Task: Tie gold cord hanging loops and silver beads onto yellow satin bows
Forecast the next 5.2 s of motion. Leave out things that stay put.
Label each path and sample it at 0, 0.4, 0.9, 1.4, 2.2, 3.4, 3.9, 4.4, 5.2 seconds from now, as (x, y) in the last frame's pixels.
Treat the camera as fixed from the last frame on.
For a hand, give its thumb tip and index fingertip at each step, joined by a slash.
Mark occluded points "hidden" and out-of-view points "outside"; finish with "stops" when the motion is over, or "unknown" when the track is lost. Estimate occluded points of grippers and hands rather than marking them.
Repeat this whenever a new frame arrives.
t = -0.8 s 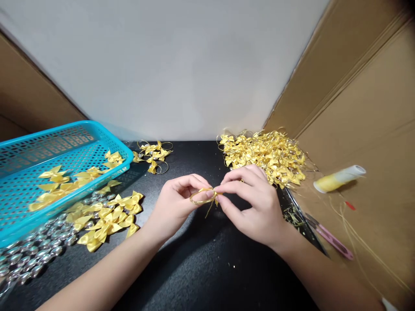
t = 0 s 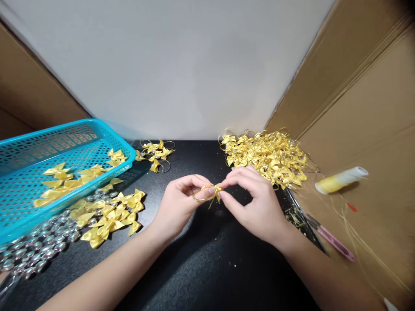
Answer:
yellow satin bow with gold cord and silver bead: (216, 192) (218, 193) (209, 181) (211, 183) (218, 192) (205, 213) (211, 220) (215, 224) (218, 223)
left hand: (216, 190)/(209, 194) (218, 191)/(210, 194) (209, 182)/(202, 184) (211, 183)/(203, 184) (219, 197)/(213, 201) (205, 212)/(203, 213) (213, 220)/(207, 212) (218, 225)/(217, 226) (219, 230)/(218, 224)
right hand: (223, 191)/(222, 193) (228, 187)/(228, 193) (203, 203)/(208, 195) (228, 192)/(234, 214) (222, 197)/(224, 201) (225, 203)/(224, 205) (213, 233)/(210, 237) (241, 233)/(239, 234) (225, 234)/(223, 246)

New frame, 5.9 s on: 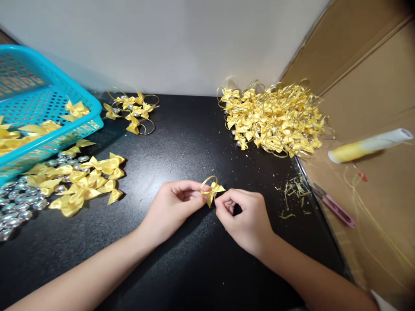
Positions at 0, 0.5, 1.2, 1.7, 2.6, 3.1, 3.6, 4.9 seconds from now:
left hand: (212, 198)/(211, 194) (213, 201)/(213, 192) (215, 198)/(210, 192) (213, 196)/(205, 199) stops

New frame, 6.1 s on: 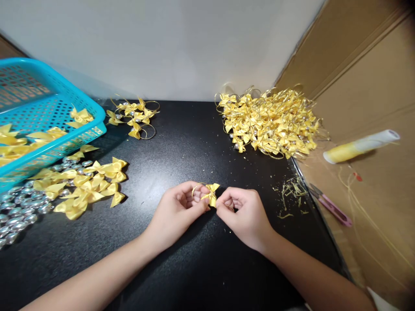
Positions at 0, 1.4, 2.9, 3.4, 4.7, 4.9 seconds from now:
left hand: (213, 202)/(209, 197) (213, 203)/(211, 196) (212, 202)/(210, 196) (209, 200)/(211, 202) (206, 199)/(208, 202) (206, 197)/(206, 203)

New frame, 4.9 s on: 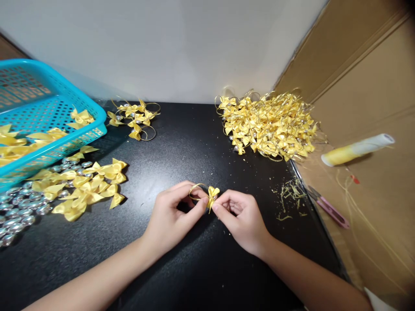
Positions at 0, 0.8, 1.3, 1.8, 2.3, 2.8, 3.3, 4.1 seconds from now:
left hand: (206, 199)/(206, 205) (208, 199)/(209, 207) (209, 198)/(210, 199) (213, 203)/(211, 209) (208, 204)/(205, 208) (208, 207)/(209, 211) (210, 202)/(203, 210) (205, 199)/(199, 206)
right hand: (213, 206)/(216, 215) (213, 205)/(214, 215) (212, 205)/(212, 214) (215, 203)/(213, 214) (221, 201)/(218, 205) (219, 201)/(215, 205) (224, 210)/(227, 193) (227, 204)/(225, 212)

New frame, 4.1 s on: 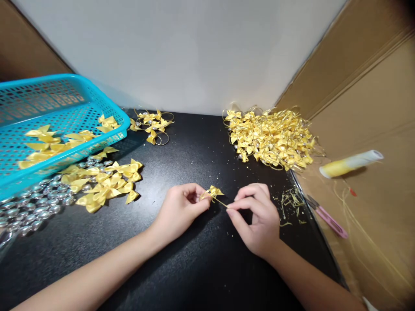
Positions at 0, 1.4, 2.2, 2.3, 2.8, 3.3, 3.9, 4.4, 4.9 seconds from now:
yellow satin bow with gold cord and silver bead: (213, 193) (210, 197) (223, 187) (222, 192) (207, 187) (197, 175) (213, 184) (208, 181) (211, 191)
left hand: (212, 200)/(206, 206) (207, 202)/(203, 207) (225, 197)/(228, 191) (227, 190)/(225, 196) (219, 180)/(207, 183) (209, 173)/(206, 156) (213, 174)/(220, 186) (209, 172)/(212, 188) (216, 177)/(218, 192)
right hand: (232, 205)/(230, 211) (248, 202)/(252, 208) (231, 196)/(232, 202) (225, 185)/(227, 188) (216, 164)/(221, 165) (215, 172)/(215, 177) (217, 163)/(218, 163) (216, 168)/(204, 164) (218, 172)/(218, 177)

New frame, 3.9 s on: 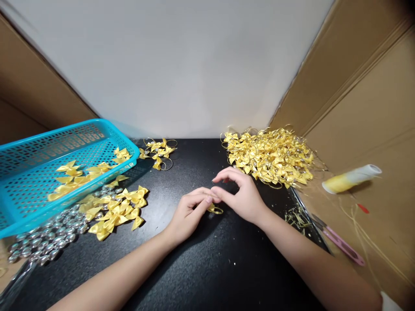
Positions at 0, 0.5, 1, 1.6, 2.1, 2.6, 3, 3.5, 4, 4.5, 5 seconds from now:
yellow satin bow with gold cord and silver bead: (213, 207) (208, 204) (211, 215) (203, 203) (213, 206) (203, 204) (197, 200) (204, 203) (207, 203) (203, 209) (201, 207)
left hand: (212, 197)/(220, 209) (209, 196)/(212, 211) (215, 200)/(218, 215) (204, 187)/(208, 194) (218, 203)/(220, 206) (205, 192)/(209, 199) (197, 191)/(204, 192) (204, 199)/(208, 210) (208, 203)/(208, 215) (210, 207)/(206, 220) (207, 204)/(209, 213)
right hand: (214, 188)/(216, 187) (214, 191)/(203, 188) (217, 196)/(217, 200) (228, 189)/(228, 195) (218, 194)/(219, 201) (213, 192)/(209, 196) (211, 197)/(199, 186) (214, 191)/(204, 188) (211, 195)/(207, 192) (206, 202)/(211, 199) (209, 196)/(209, 196)

